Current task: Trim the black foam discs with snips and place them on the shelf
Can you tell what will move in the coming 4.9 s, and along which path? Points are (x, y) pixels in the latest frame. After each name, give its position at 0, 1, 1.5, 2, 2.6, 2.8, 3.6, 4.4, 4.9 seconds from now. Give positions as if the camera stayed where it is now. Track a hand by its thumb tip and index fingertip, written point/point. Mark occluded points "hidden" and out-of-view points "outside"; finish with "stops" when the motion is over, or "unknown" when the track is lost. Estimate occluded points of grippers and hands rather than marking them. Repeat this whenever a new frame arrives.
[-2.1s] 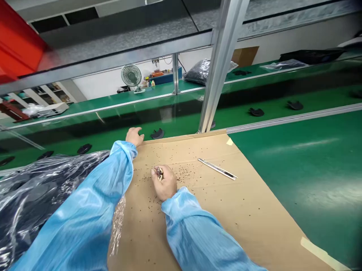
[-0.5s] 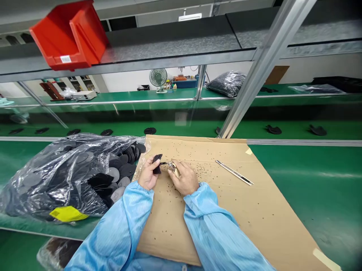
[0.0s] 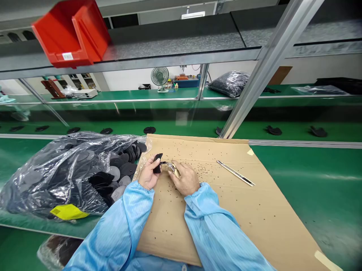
metal snips with cream handles: (173, 168) (177, 166) (176, 166) (170, 172) (168, 174) (168, 174) (175, 168) (131, 168) (124, 167)
right hand: (170, 171)/(171, 161) (176, 169)/(173, 161) (175, 170)/(173, 161) (171, 175)/(168, 167) (170, 177)/(167, 169) (172, 178)/(167, 171) (174, 170)/(172, 163) (136, 171)/(131, 169) (131, 170)/(127, 168)

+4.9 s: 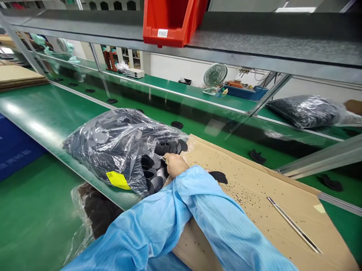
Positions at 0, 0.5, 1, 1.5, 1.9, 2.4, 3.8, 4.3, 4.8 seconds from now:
metal snips with cream handles: (165, 159) (237, 173) (241, 195) (236, 190) (235, 190) (236, 190) (233, 195) (235, 197) (241, 195)
black curved piece with stem: hidden hidden (198, 167) (200, 172) (200, 174) (199, 174) (201, 182) stops
black foam disc: hidden (211, 164) (213, 176) (212, 180) (210, 179) (209, 179) (207, 176) (206, 176) (208, 181)
right hand: (171, 165)/(166, 161) (219, 169)/(220, 166) (232, 184)/(229, 182) (229, 186)/(226, 183) (227, 185)/(226, 183) (224, 186)/(223, 182) (225, 190)/(223, 186) (229, 191)/(226, 186) (231, 187)/(229, 185)

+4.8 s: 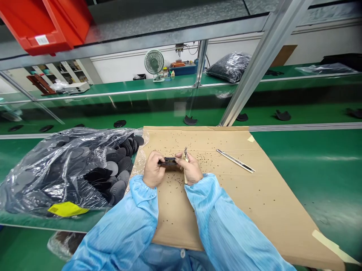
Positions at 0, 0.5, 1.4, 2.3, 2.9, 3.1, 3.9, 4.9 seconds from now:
metal snips with cream handles: (186, 160) (186, 160) (185, 161) (191, 154) (188, 154) (187, 154) (188, 155) (184, 159)
black curved piece with stem: (167, 163) (170, 164) (161, 162) (145, 120) stops
black foam disc: (171, 160) (173, 162) (162, 161) (145, 120) stops
black curved piece with stem: (190, 120) (190, 120) (190, 120) (190, 120) (235, 113) (239, 113) (208, 155) (155, 157)
left hand: (163, 164)/(164, 163) (163, 166)/(168, 164) (168, 162)/(159, 160) (177, 122)/(173, 115) (183, 126)/(183, 125) (184, 125)/(184, 125) (162, 150)/(156, 146) (163, 156)/(160, 153)
right hand: (176, 158)/(177, 156) (178, 160)/(180, 156) (176, 160)/(174, 156) (185, 152)/(184, 151) (184, 152)/(183, 151) (182, 153)/(181, 151) (180, 152)/(182, 149) (175, 157)/(177, 153)

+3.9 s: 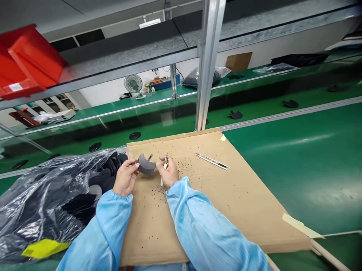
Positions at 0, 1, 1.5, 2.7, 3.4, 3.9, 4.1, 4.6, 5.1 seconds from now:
metal snips with cream handles: (165, 164) (162, 169) (160, 168) (153, 174) (153, 173) (156, 170) (156, 171) (153, 174) (149, 181)
black curved piece with stem: (146, 165) (133, 171) (129, 170) (127, 172) (125, 173) (125, 172) (127, 169) (127, 173) (129, 176)
left hand: (140, 164)/(135, 161) (143, 170)/(141, 167) (140, 169)/(139, 165) (138, 167)/(139, 166) (137, 167)/(137, 167) (138, 169)/(135, 165) (137, 168)/(135, 164) (135, 166)/(136, 165) (138, 168)/(140, 166)
right hand: (157, 162)/(160, 159) (153, 169)/(156, 164) (147, 175)/(157, 161) (150, 176)/(148, 169) (157, 177)/(148, 170) (152, 176)/(150, 167) (152, 176)/(150, 167) (151, 179)/(148, 170) (151, 184)/(145, 176)

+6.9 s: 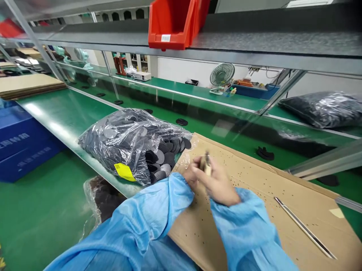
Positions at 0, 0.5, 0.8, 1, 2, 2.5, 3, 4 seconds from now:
metal snips with cream handles: (207, 164) (166, 150) (211, 157) (241, 174) (241, 193) (223, 190) (226, 190) (238, 189)
black foam disc: hidden (161, 152) (194, 154) (222, 165) (233, 181) (226, 178) stops
right hand: (200, 172)/(202, 165) (164, 155)/(163, 153) (197, 156)/(198, 152) (224, 168)/(227, 166) (235, 188)/(236, 185) (221, 188)/(218, 183) (222, 189)/(218, 181) (229, 183)/(227, 182)

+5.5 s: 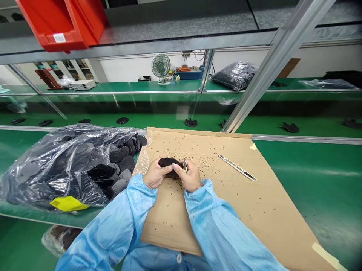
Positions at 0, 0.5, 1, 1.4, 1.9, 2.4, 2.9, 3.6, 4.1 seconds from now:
metal snips with cream handles: (184, 165) (183, 167) (181, 171) (179, 171) (179, 170) (185, 163) (189, 162) (188, 163) (186, 163)
black curved piece with stem: (166, 165) (168, 163) (168, 165) (167, 166) (167, 165) (151, 133) hidden hidden (162, 116)
black foam disc: (174, 165) (170, 159) (170, 160) (170, 161) (169, 160) (150, 131) hidden hidden (162, 116)
left hand: (173, 167)/(173, 162) (170, 159)/(170, 156) (169, 159)/(172, 159) (169, 160)/(172, 161) (169, 160)/(171, 158) (152, 131)/(148, 124) (172, 126)/(170, 121) (167, 118)/(161, 113) (167, 120)/(160, 118)
right hand: (174, 164)/(177, 167) (174, 166)/(173, 159) (173, 167)/(171, 164) (173, 167)/(169, 165) (174, 166)/(170, 164) (178, 159)/(178, 158) (185, 157)/(183, 158) (184, 157)/(182, 158) (182, 159)/(181, 159)

